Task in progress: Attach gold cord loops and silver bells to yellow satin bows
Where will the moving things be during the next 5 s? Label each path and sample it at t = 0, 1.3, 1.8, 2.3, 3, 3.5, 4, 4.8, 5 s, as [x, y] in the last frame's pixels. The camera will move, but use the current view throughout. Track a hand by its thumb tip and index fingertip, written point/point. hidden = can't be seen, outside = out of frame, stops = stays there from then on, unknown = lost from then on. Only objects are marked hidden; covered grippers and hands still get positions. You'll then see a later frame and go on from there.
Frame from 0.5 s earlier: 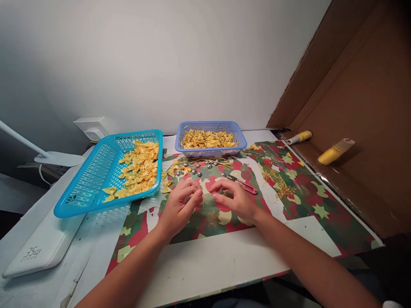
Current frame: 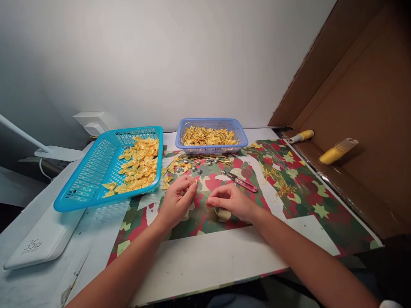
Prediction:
gold cord: [202, 193] [204, 194] [206, 198] [206, 197] [202, 194] [204, 194] [209, 201] [214, 190] [214, 190]
left hand: [197, 183]/[193, 200] [199, 184]/[196, 202] [197, 183]/[193, 199] [199, 185]/[195, 203] [188, 175]/[184, 183] [188, 179]/[182, 192] [199, 200]/[200, 193] [213, 192]/[210, 204] [213, 191]/[212, 202]
right hand: [206, 201]/[207, 208] [209, 202]/[209, 205] [213, 201]/[216, 206] [215, 202]/[219, 206] [215, 203]/[218, 208] [219, 198]/[222, 204] [225, 190]/[223, 196] [239, 183]/[245, 179] [240, 179]/[244, 181]

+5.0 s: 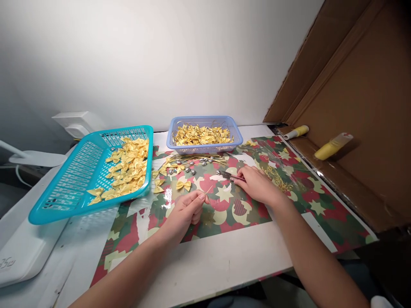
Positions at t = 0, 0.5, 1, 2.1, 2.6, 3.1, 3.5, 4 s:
gold cord: [207, 192] [202, 192] [203, 190] [205, 195] [170, 186] hidden hidden hidden
pink thread snips: [233, 177] [219, 192] [220, 193] [227, 176] [228, 164] [236, 170] stops
left hand: [206, 194]/[205, 206] [203, 191]/[203, 203] [204, 192]/[203, 203] [205, 194]/[205, 206] [170, 185]/[169, 193] [159, 190]/[165, 191] [156, 189]/[161, 182] unknown
right hand: [235, 179]/[239, 181] [222, 192]/[224, 196] [223, 192]/[226, 197] [230, 177]/[230, 181] [231, 167]/[232, 166] [188, 223]/[188, 194] [202, 213]/[207, 182] [228, 202]/[228, 189]

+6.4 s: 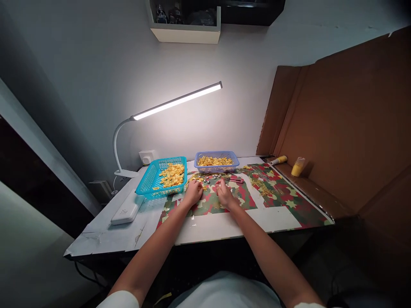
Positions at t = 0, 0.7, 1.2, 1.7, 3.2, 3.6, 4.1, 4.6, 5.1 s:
right hand: [213, 183]/[213, 182] [212, 187]/[211, 187] [213, 188]/[212, 186] [213, 188]/[213, 190] [211, 192]/[212, 194] stops

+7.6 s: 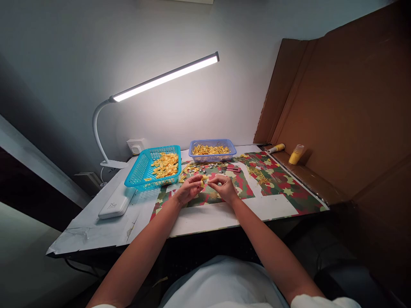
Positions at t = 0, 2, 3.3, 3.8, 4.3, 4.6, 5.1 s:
gold cord: [207, 181] hidden hidden hidden [219, 177] [216, 176] [208, 182]
yellow satin bow: [204, 181] [204, 183] [208, 188] [205, 192] [206, 196] stops
right hand: [207, 182]/[210, 186] [206, 185]/[209, 189] [206, 188]/[208, 189] [209, 187]/[208, 188] [225, 168]/[223, 169] [222, 170]/[220, 171] [212, 177]/[214, 177]

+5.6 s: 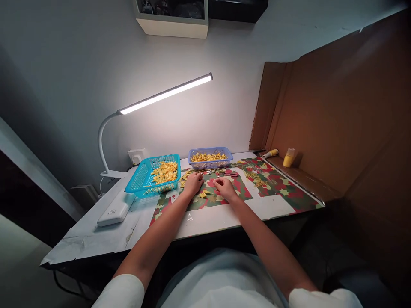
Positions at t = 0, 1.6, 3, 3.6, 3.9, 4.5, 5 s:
yellow satin bow: [204, 194] [204, 194] [209, 191] stops
small silver bell: [202, 176] hidden [212, 196] [210, 195] [209, 196] hidden hidden
right hand: [211, 181]/[211, 179] [211, 179]/[213, 181] [212, 181]/[213, 187] stops

